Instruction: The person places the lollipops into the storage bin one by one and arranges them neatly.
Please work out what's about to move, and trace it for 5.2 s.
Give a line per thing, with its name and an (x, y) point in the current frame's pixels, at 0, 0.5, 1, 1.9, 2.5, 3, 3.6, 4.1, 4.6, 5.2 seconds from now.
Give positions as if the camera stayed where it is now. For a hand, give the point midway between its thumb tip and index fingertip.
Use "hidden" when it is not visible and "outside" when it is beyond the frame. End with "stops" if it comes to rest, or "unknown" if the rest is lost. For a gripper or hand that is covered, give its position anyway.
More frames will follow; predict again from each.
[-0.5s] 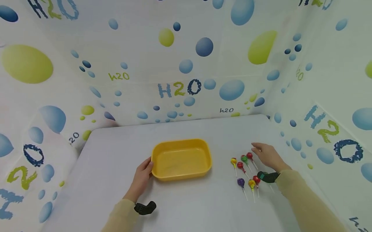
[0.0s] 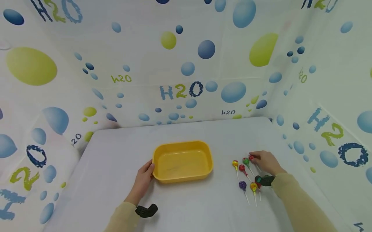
red lollipop: (252, 159) (247, 145) (173, 152) (163, 163) stops
green lollipop: (247, 164) (247, 164) (247, 164) (247, 164) (247, 164) (247, 164) (247, 164) (247, 164) (246, 166) (222, 144)
right hand: (245, 158) (240, 144) (168, 151) (156, 161) (156, 161) (156, 159) (203, 134) (243, 155) (240, 163) (217, 141)

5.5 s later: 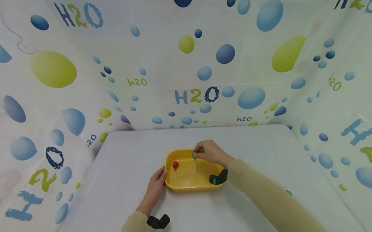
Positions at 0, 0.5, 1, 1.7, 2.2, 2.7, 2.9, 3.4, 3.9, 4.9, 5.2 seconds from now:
green lollipop: (195, 159) (184, 167) (182, 167) stops
right hand: (190, 155) (179, 163) (177, 164) (176, 164) (176, 164) (175, 163) (175, 164) (175, 163) (176, 165) (176, 165) (182, 156)

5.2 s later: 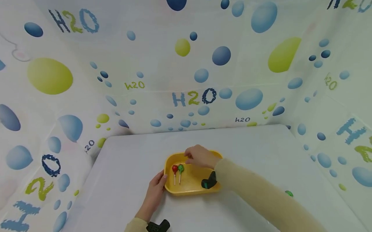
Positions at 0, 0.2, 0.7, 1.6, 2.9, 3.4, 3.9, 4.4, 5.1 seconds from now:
red lollipop: (260, 183) (260, 183) (260, 183) (262, 166) (188, 168) stops
right hand: (182, 159) (206, 144) (253, 169) (253, 162) (182, 166) (182, 166) (182, 166) (199, 142) (246, 168)

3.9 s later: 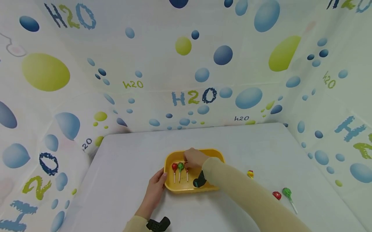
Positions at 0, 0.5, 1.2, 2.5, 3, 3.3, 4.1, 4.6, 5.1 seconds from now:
yellow lollipop: (251, 175) (251, 175) (252, 176) (200, 160) (193, 168) stops
right hand: (181, 166) (199, 142) (246, 168) (195, 156) (188, 165) (187, 165) (186, 164) (198, 153) (292, 161)

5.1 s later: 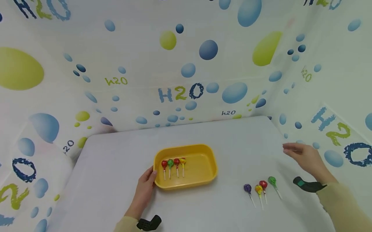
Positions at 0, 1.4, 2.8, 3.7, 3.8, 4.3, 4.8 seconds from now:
green lollipop: (273, 184) (225, 146) (188, 165) stops
right hand: (277, 149) (218, 143) (182, 162) (182, 162) (182, 162) (182, 161) (184, 155)

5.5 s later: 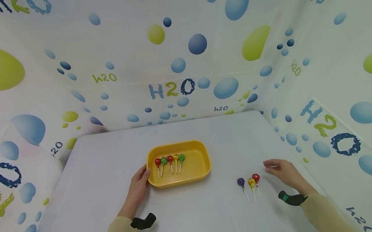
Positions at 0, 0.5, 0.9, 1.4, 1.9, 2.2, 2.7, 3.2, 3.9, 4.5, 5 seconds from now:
red lollipop: (256, 180) (257, 180) (256, 176) (230, 149) (187, 156) (188, 158) stops
right hand: (259, 166) (250, 176) (251, 173) (224, 146) (180, 153) (182, 156) (181, 158) (181, 158) (181, 157) (221, 134) (251, 169)

